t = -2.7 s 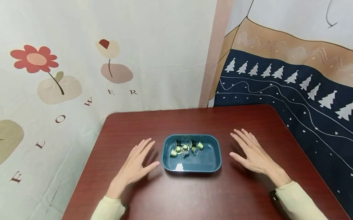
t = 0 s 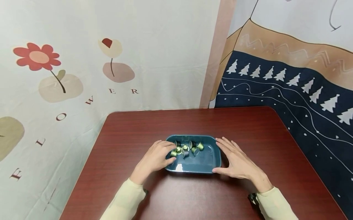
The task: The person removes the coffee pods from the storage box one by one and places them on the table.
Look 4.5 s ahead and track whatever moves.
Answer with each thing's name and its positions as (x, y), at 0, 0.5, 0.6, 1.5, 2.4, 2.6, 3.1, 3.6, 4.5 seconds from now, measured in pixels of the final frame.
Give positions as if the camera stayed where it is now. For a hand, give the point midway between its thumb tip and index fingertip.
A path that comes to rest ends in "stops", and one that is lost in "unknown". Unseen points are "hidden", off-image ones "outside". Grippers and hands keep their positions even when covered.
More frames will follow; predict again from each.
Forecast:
green coffee pod: (174, 154) (174, 154) (174, 154) (172, 154) (172, 155) (173, 153) (170, 147) (160, 144) (150, 142)
left hand: (171, 154) (170, 156) (169, 156) (168, 155) (166, 158) (169, 156) (167, 149) (157, 145) (147, 143)

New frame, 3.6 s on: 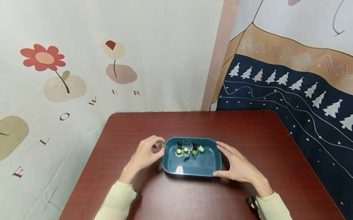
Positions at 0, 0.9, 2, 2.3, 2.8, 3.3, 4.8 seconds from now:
green coffee pod: (161, 145) (151, 143) stops
left hand: (158, 147) (148, 144) (149, 146) (150, 146) (151, 145) (150, 143) (175, 150)

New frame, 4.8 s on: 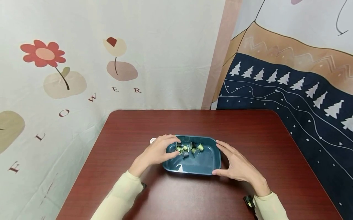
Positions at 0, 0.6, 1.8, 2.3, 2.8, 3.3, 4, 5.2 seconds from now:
black coffee pod: (186, 154) (186, 154) (184, 155) (183, 154) (183, 150) (181, 147) (180, 146) (160, 141)
left hand: (175, 148) (181, 153) (179, 158) (179, 157) (181, 153) (180, 149) (178, 148) (158, 143)

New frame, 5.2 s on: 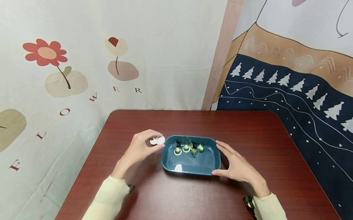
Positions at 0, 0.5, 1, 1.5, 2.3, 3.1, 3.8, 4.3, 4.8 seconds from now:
black coffee pod: (161, 141) (146, 142) (142, 142) (142, 141) (144, 142) stops
left hand: (158, 142) (144, 143) (139, 142) (139, 141) (141, 142) (142, 142) (142, 137) (151, 135) (162, 138)

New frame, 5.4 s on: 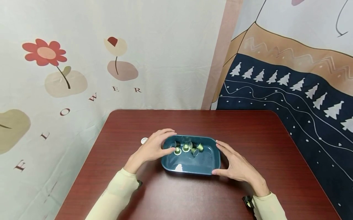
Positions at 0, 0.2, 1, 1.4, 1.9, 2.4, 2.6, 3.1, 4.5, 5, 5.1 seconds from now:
green coffee pod: (186, 148) (186, 148) (186, 148) (186, 148) (186, 148) (185, 151) (185, 154) (186, 154) (166, 138) (153, 134) (151, 134)
left hand: (171, 143) (173, 144) (178, 146) (180, 147) (183, 149) (183, 152) (181, 155) (181, 155) (164, 140) (151, 136) (148, 135)

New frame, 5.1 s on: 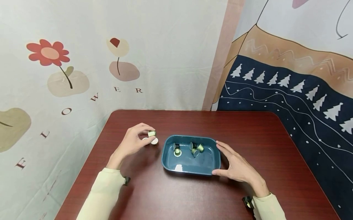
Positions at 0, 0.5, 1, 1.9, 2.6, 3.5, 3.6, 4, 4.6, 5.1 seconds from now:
green coffee pod: (152, 134) (143, 133) (135, 132) (135, 138) stops
left hand: (149, 135) (140, 133) (133, 133) (132, 138) stops

